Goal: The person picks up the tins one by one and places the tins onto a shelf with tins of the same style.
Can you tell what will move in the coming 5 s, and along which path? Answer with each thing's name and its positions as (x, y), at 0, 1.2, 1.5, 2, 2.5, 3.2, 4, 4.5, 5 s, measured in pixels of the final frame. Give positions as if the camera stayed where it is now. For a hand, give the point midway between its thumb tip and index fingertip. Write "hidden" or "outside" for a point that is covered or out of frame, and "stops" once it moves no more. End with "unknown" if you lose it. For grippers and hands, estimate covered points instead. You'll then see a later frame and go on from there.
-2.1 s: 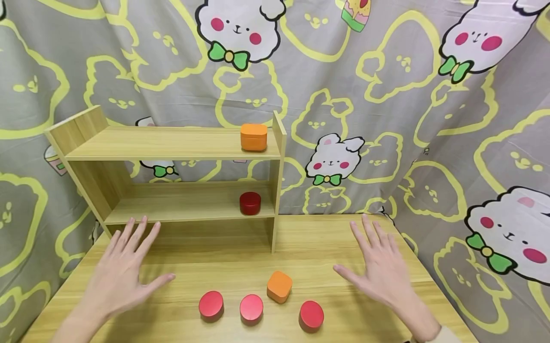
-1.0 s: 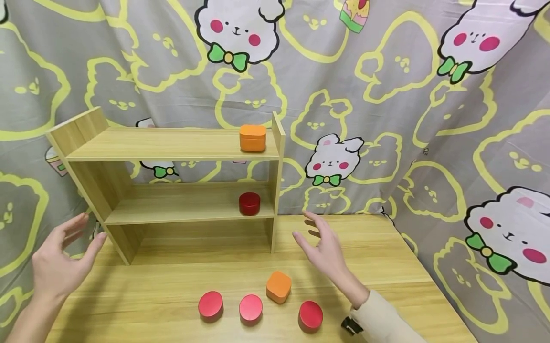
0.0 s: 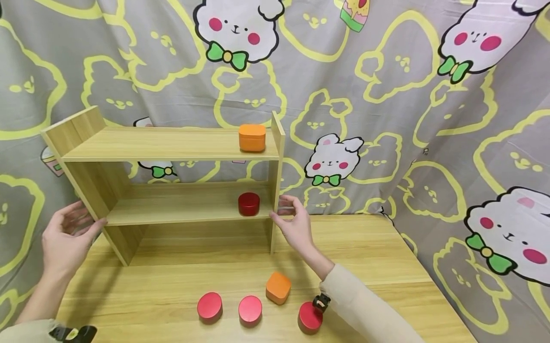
wooden shelf: (180, 188) (182, 188) (186, 188) (197, 188) (210, 189) (226, 188) (243, 187) (250, 188) (251, 187)
left hand: (90, 214) (95, 216) (99, 216) (109, 216) (123, 217) (140, 216) (157, 213) (163, 213) (165, 214)
right hand: (274, 206) (276, 205) (280, 205) (288, 206) (300, 207) (314, 209) (328, 209) (333, 209) (334, 208)

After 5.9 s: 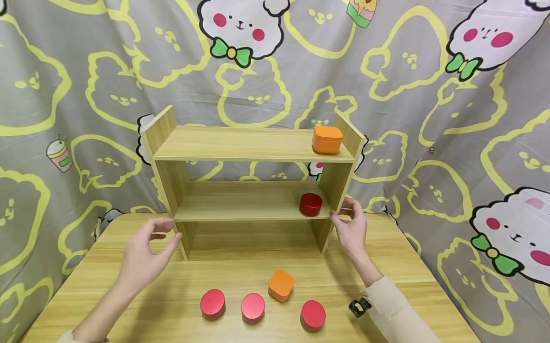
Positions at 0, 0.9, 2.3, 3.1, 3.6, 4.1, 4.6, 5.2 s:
round red tin: (213, 304) (213, 304) (213, 304) (216, 291) (234, 277) (246, 267) (258, 252) (270, 234)
left hand: (175, 231) (221, 283) (216, 309) (219, 296) (236, 280) (248, 271) (260, 258) (271, 239)

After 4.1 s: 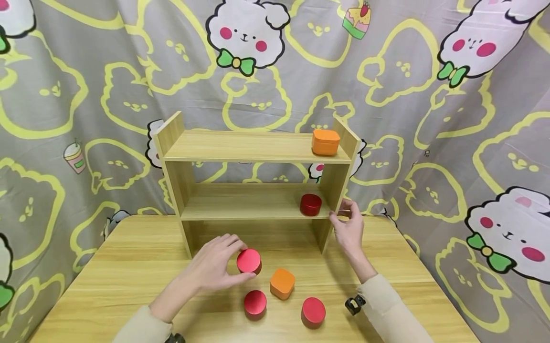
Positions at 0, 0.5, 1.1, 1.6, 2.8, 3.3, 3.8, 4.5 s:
round red tin: (248, 262) (260, 248) (272, 231) (278, 219) (286, 205) stops
left hand: (251, 266) (262, 253) (273, 236) (279, 223) (287, 208) (287, 207) (287, 204) (276, 225)

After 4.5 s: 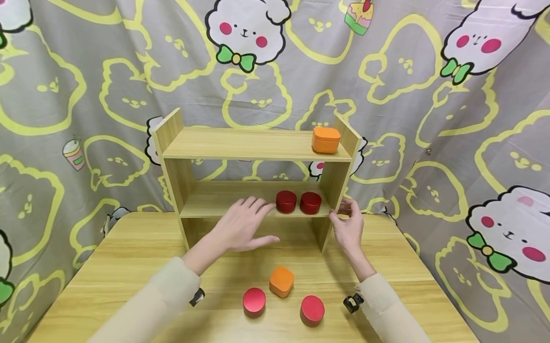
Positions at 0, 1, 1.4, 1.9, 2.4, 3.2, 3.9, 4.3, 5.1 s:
round red tin: (254, 302) (254, 302) (254, 302) (254, 302) (254, 304) (254, 302) (251, 291) (252, 280) (257, 256)
left hand: (276, 224) (254, 280) (256, 299) (259, 308) (260, 310) (260, 307) (256, 295) (257, 285) (260, 259)

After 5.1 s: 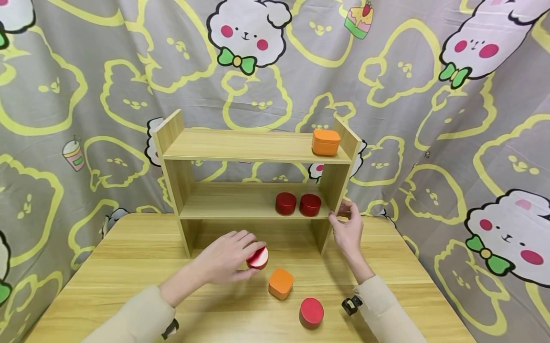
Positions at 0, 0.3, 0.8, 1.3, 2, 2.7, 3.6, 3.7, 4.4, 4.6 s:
round red tin: (257, 257) (257, 250) (259, 231) (257, 215) (259, 207) (259, 203) stops
left hand: (260, 260) (261, 253) (264, 234) (262, 216) (262, 210) (263, 205) (256, 213) (254, 215) (257, 241) (262, 251)

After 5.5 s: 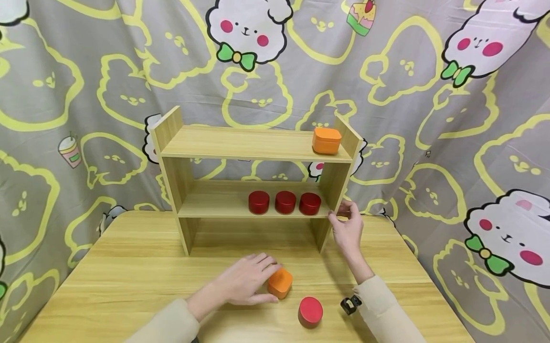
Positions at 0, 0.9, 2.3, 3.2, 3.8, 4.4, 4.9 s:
square orange tin: (279, 283) (280, 283) (279, 283) (281, 279) (284, 270) (288, 252) (291, 234)
left hand: (281, 286) (287, 288) (285, 287) (285, 281) (289, 272) (292, 254) (295, 234)

